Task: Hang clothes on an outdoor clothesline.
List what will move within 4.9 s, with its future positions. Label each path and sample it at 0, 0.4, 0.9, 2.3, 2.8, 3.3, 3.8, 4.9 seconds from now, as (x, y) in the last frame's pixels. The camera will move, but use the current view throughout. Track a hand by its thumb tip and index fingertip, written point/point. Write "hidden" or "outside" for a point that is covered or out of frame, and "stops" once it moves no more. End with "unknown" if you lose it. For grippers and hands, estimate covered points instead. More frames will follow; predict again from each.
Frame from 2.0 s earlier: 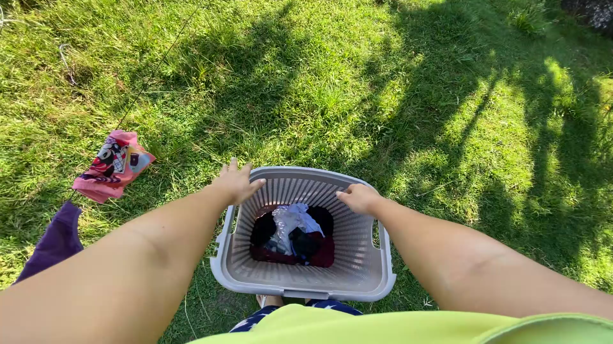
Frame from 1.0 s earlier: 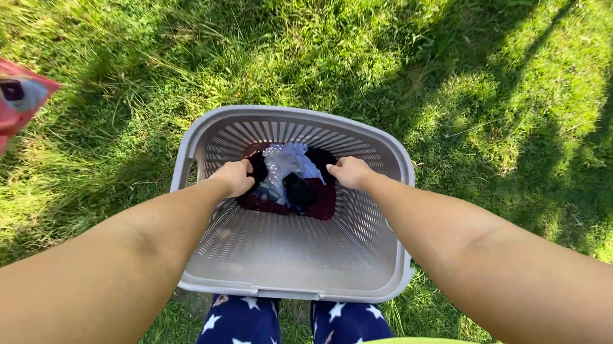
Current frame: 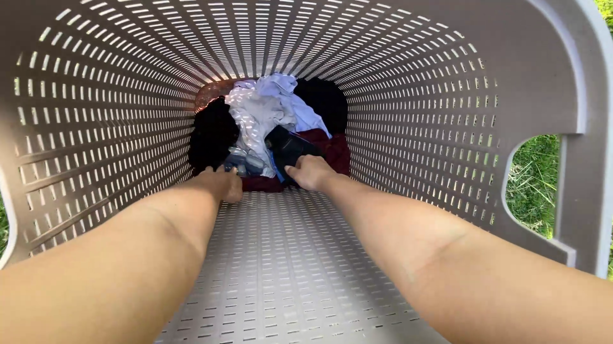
maroon underwear: (261, 183) (277, 177) (324, 134) hidden hidden hidden hidden hidden
left hand: (235, 192)/(236, 183) (278, 166)/(280, 157) (344, 142)/(362, 130) unknown
right hand: (286, 168)/(299, 172) (299, 179)/(298, 150) (349, 151)/(359, 144) unknown

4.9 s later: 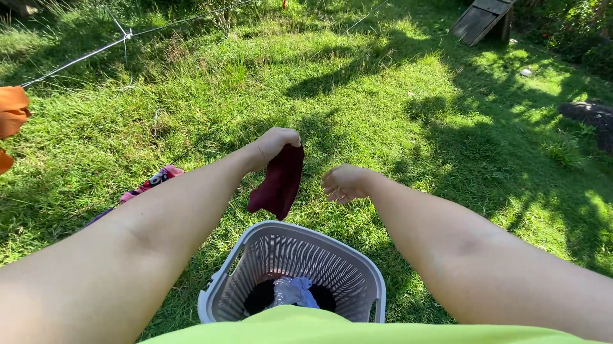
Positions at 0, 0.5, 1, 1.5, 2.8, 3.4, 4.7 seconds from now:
maroon underwear: (279, 182) (275, 199) (226, 201) (133, 204) (171, 178) (147, 182) (129, 186)
left hand: (297, 142)/(296, 149) (272, 155)/(272, 156) (201, 161)/(200, 161) (142, 156)/(148, 167) (68, 130)/(76, 135) (46, 135)/(47, 138) (65, 184)/(28, 152)
right hand: (324, 184)/(322, 182) (287, 171)/(284, 174) (281, 217)/(282, 217) (223, 199)/(224, 202) (250, 188)/(243, 196) (218, 190)/(224, 194) (224, 184)/(214, 180)

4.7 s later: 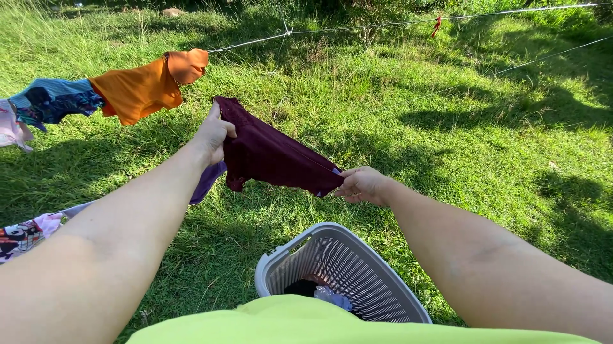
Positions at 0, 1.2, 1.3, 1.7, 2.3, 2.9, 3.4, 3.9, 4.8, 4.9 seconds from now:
maroon underwear: (271, 155) (267, 175) (270, 176) (261, 188) (235, 175) (210, 189) (172, 184) (181, 187) (192, 159) (193, 159)
pink cartoon-print underwear: (266, 150) (266, 150) (266, 150) (266, 150) (266, 150) (266, 150) (266, 150) (266, 150) (263, 165) (266, 167)
left hand: (233, 135)/(218, 102) (221, 152)/(199, 138) (222, 157)/(190, 145) (218, 156)/(202, 146) (183, 164)/(181, 157) (177, 233)/(184, 227) (157, 178)/(157, 164) (188, 147)/(190, 153) (195, 126)/(196, 131) (194, 125)/(194, 129)
right hand: (344, 186)/(334, 179) (332, 172)/(328, 177) (331, 172)/(330, 176) (328, 174)/(325, 177) (294, 166)/(291, 168) (235, 146)/(233, 145) (174, 139)/(170, 151) (200, 146)/(195, 154) (269, 157)/(276, 167) (276, 158)/(283, 168)

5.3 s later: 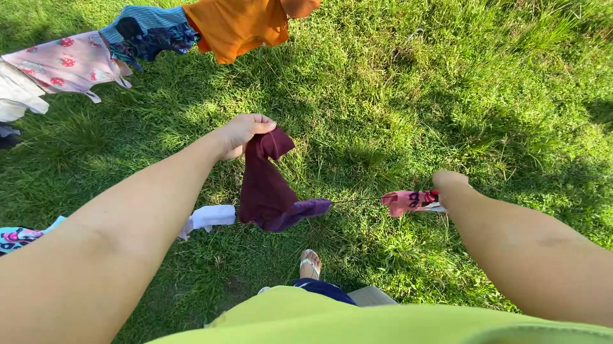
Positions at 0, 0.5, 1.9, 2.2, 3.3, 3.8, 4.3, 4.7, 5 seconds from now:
maroon underwear: (264, 180) (227, 186) (204, 189) (209, 207) (250, 218) (259, 215) (269, 214) (276, 217) (274, 221)
purple underwear: (299, 212) (284, 211) (275, 225) stops
left hand: (274, 126)/(274, 128) (236, 133)/(235, 138) (210, 213)/(211, 198) (185, 213)/(189, 206) (235, 200)/(226, 194) (235, 226)/(241, 220) (260, 247)/(276, 229) (258, 240)/(268, 228) (256, 242)/(269, 229)
right hand: (433, 177)/(446, 180) (312, 216)/(306, 206) (267, 125)/(263, 125) (281, 176)/(280, 172) (295, 207)/(302, 206) (305, 201)/(307, 203) (305, 208)/(316, 199) (316, 219)/(304, 215) (311, 221)/(307, 214)

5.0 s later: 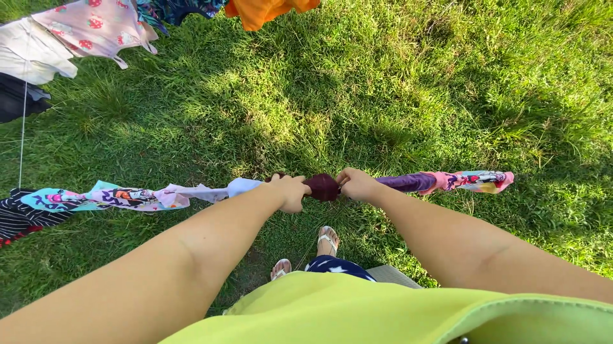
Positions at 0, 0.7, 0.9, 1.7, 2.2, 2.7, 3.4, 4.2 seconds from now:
maroon underwear: (321, 187) (318, 217) stops
left hand: (292, 208)/(304, 196) (320, 213)/(342, 193) (341, 224)/(365, 202) (395, 302)/(392, 289) (411, 325)/(410, 312) (417, 304)/(420, 294) (417, 299)/(428, 285) (390, 283)/(396, 283)
right hand: (346, 191)/(340, 184) (381, 206)/(379, 200) (400, 238)/(399, 232) outside outside outside outside (419, 331)/(414, 325)

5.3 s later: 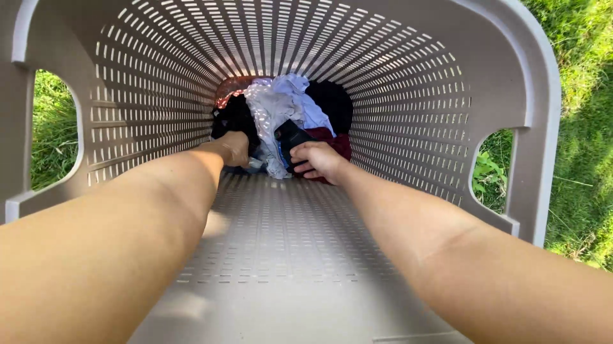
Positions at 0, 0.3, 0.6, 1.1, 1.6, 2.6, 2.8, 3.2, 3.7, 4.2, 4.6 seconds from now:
black underwear: (235, 119) (229, 115) (221, 113) (238, 126) (235, 210) hidden hidden hidden hidden hidden hidden
gray-blue underwear: (244, 168) (251, 166) (247, 162) (253, 176) (285, 235) hidden hidden hidden hidden hidden hidden
left hand: (249, 170)/(241, 158) (242, 165)/(247, 158) (235, 167)/(238, 153) (261, 149)/(255, 147) (280, 157)/(283, 166) unknown
right hand: (294, 154)/(290, 154) (295, 154)/(290, 154) (295, 153)/(291, 153) (299, 157)/(295, 155) (296, 220)/(300, 219) outside unknown

